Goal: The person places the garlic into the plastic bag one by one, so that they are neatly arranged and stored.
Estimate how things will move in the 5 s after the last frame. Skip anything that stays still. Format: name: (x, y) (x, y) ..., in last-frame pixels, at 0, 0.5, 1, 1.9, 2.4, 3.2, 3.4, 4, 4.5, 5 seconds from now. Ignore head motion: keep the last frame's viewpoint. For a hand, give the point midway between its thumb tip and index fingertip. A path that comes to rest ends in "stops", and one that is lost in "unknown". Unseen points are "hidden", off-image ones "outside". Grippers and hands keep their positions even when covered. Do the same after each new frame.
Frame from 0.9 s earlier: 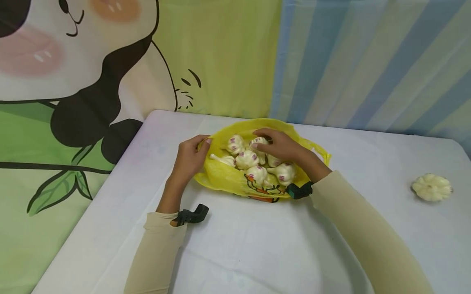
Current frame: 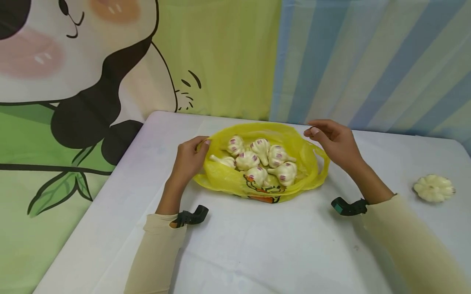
white garlic bulb: (433, 189) (433, 189) (433, 189) (433, 189) (434, 189) (424, 179) (419, 174) (384, 155) (362, 144) (338, 134)
right hand: (309, 128) (329, 141) (356, 146) (440, 162) (431, 179) (419, 172) (414, 167) (379, 151) (357, 140) (330, 131)

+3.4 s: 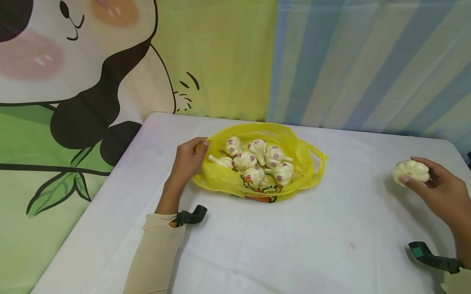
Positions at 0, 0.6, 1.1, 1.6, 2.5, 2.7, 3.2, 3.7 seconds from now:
white garlic bulb: (411, 173) (376, 154) (355, 144) (332, 134) (272, 133) (264, 137) (252, 135) (250, 139)
right hand: (407, 166) (373, 151) (352, 140) (325, 131) (264, 134) (256, 137) (245, 135) (242, 139)

